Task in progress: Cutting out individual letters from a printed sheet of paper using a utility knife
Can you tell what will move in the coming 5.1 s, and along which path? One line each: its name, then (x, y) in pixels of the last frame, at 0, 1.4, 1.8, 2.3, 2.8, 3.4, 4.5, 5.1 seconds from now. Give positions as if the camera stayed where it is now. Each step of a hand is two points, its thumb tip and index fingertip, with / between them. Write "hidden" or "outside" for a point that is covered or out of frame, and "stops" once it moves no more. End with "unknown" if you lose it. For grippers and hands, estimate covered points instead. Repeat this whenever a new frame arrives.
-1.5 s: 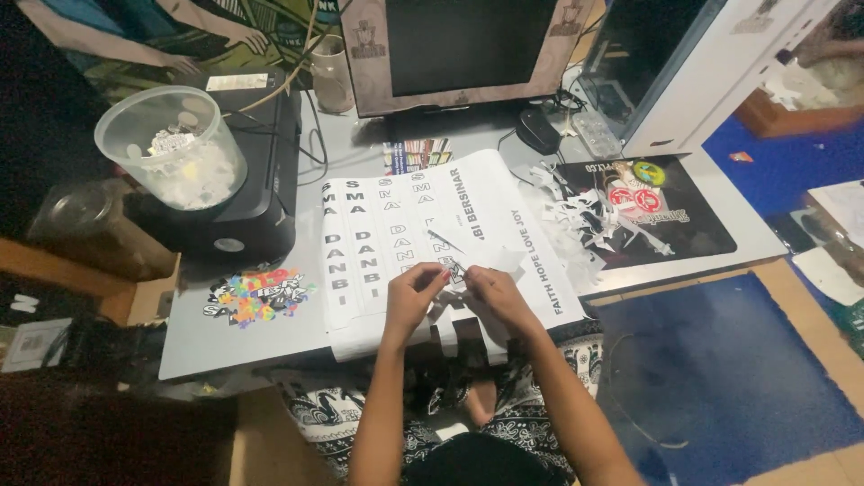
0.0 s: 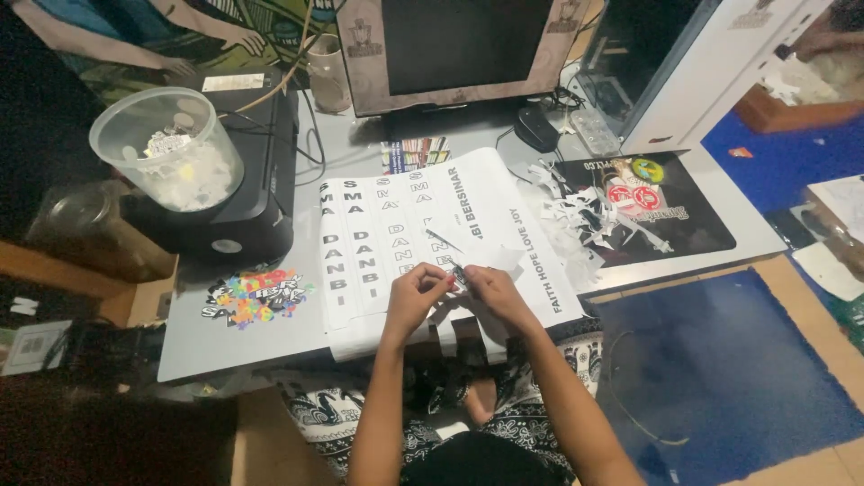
left hand: (454, 281)/(448, 280) (455, 283)/(449, 280) (451, 276)/(446, 277) (446, 271)/(444, 275) (444, 272)/(443, 275) (444, 271)/(441, 276) (435, 266)/(429, 276) (449, 277)/(439, 277)

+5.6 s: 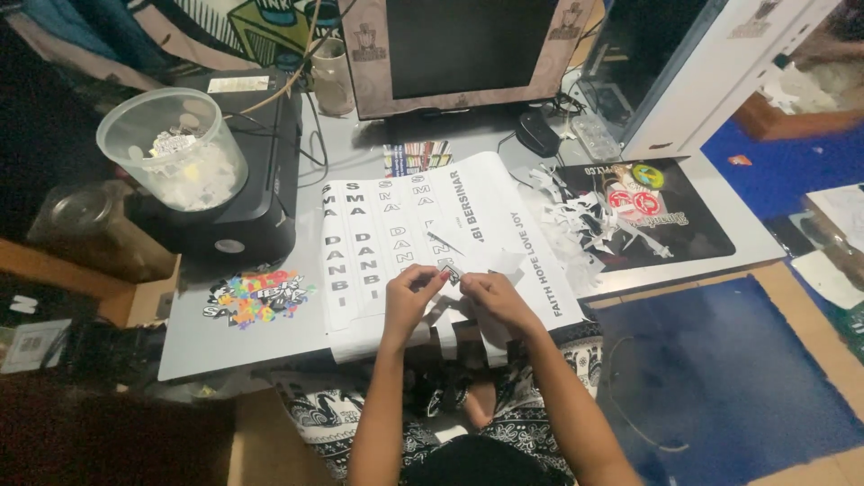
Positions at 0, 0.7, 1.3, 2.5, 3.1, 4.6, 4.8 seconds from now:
small dark metal snips: (458, 277) (457, 276) (456, 274) (457, 270) (477, 261) (464, 270) (463, 272)
right hand: (465, 276)/(470, 301) (464, 278)/(470, 303) (462, 280)/(462, 305) (463, 277)/(464, 298) (465, 273)/(464, 276) (475, 262)/(473, 295) (473, 263)/(472, 297)

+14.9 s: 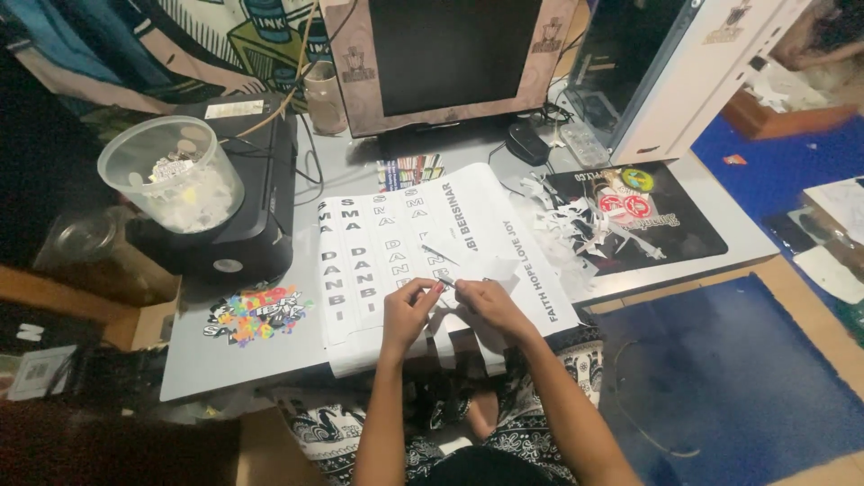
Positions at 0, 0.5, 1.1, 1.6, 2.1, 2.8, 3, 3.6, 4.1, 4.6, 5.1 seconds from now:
small dark metal snips: (450, 285) (449, 285) (456, 270) (457, 272) (457, 272) (482, 268) (484, 270) (483, 265) (483, 264) (466, 271) (455, 275)
small cut-out paper letter: (444, 286) (444, 288) (430, 276) (283, 298) hidden hidden hidden hidden hidden hidden hidden
curled paper strip with outlined letters: (474, 269) (474, 269) (474, 269) (474, 269) (474, 269) (474, 269) (474, 269) (462, 264) (471, 257) (429, 255) (419, 248)
left hand: (441, 288)/(441, 290) (442, 289)/(443, 290) (434, 281)/(430, 274) (285, 301)/(282, 296) (286, 301)/(279, 301) (462, 301)/(440, 284) (436, 285)/(432, 276) (440, 267)/(436, 266) (441, 264)/(437, 262) (424, 278)/(414, 261) (419, 276)/(412, 264)
right hand: (459, 282)/(468, 310) (461, 281)/(459, 307) (470, 265)/(460, 294) (467, 269)/(460, 297) (468, 269)/(460, 298) (500, 256)/(471, 285) (502, 256)/(472, 285) (500, 256)/(473, 283) (500, 255)/(475, 283) (464, 286)/(467, 278) (457, 293)/(454, 268)

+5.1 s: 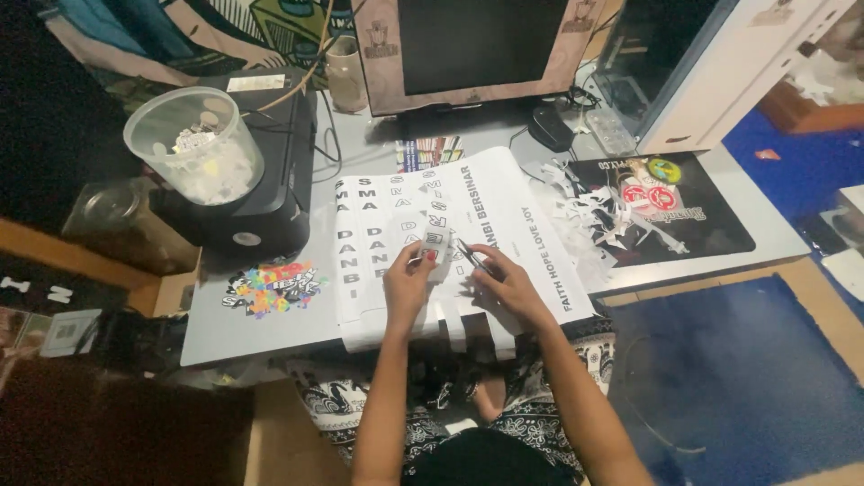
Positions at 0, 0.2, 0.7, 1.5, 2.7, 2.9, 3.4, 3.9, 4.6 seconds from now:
curled paper strip with outlined letters: (436, 227) (424, 225) (457, 237) (463, 237) (496, 232) stops
left hand: (435, 255)/(428, 244) (430, 251)/(421, 240) (447, 262)/(436, 252) (456, 269)/(443, 255) (446, 265)/(433, 249) stops
right hand: (473, 274)/(471, 249) (474, 267)/(468, 268) (474, 265)/(469, 283) (472, 269)/(475, 290) (477, 270)/(474, 288) (477, 269)/(474, 287) (476, 270)/(477, 290) stops

